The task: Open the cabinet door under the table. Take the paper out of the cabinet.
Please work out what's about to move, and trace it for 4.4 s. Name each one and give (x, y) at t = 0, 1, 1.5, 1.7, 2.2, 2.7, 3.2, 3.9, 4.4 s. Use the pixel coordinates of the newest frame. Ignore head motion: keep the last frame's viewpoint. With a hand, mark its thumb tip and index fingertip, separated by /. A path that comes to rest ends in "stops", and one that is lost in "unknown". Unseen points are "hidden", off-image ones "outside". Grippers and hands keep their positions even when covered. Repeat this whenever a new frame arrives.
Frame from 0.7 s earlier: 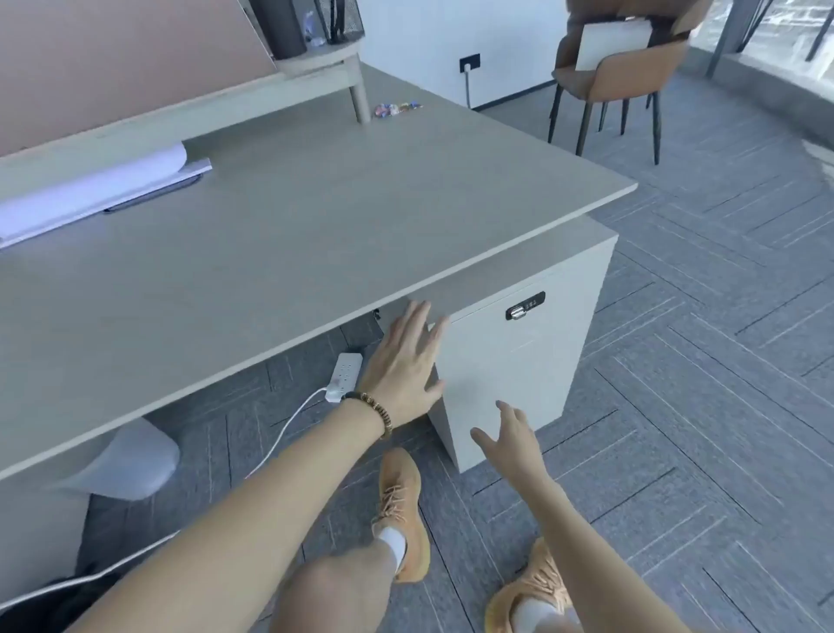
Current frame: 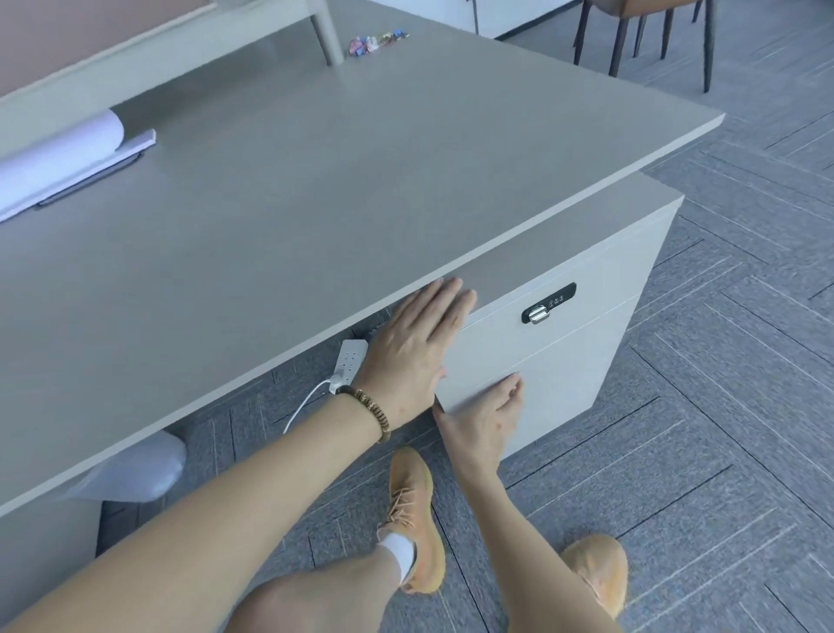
gray cabinet door: (542, 381) (620, 425) (679, 412) (689, 405) (714, 425) stops
stack of white paper: hidden (505, 400) (505, 400) (505, 400) (505, 400) (505, 400) (507, 402) (515, 416) (527, 425)
left hand: (442, 370)/(463, 290) (489, 428)/(459, 302) (510, 426)/(458, 310) (499, 399)/(458, 312) (535, 449)/(502, 412) (522, 446)/(488, 427) (523, 443)/(477, 423) (512, 461)/(486, 465) (523, 466)/(511, 462)
right hand: (430, 398)/(518, 379) (678, 564)/(681, 455) (709, 477)/(816, 428) (706, 445)/(805, 405) (575, 428)/(596, 398) (541, 424)/(558, 404) (532, 412)/(553, 384) (557, 432)/(570, 428) (565, 453)/(570, 447)

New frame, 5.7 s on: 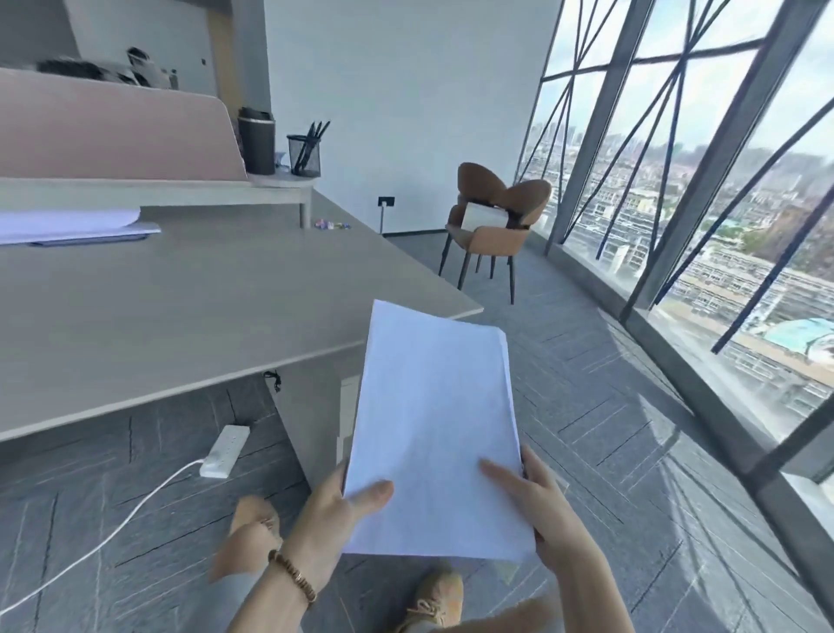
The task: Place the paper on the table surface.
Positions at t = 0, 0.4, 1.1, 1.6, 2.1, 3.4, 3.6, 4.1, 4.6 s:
stack of white paper: (435, 433) (352, 340) (287, 246) (287, 226) (292, 225) (326, 269) (332, 260) (341, 251) (339, 249)
left hand: (396, 490)/(395, 463) (311, 403)/(316, 375) (246, 274)/(246, 253) (259, 247)/(254, 239) (260, 219)/(250, 209) (317, 283)/(310, 281) (322, 266)/(299, 268) (330, 256)/(307, 260) (327, 251)/(293, 245)
right hand: (480, 466)/(483, 447) (405, 355)/(409, 335) (330, 273)/(333, 260) (323, 222)/(329, 203) (330, 182)/(334, 183) (350, 277)/(362, 281) (356, 268)/(370, 274) (362, 254)/(378, 258) (366, 246)/(380, 241)

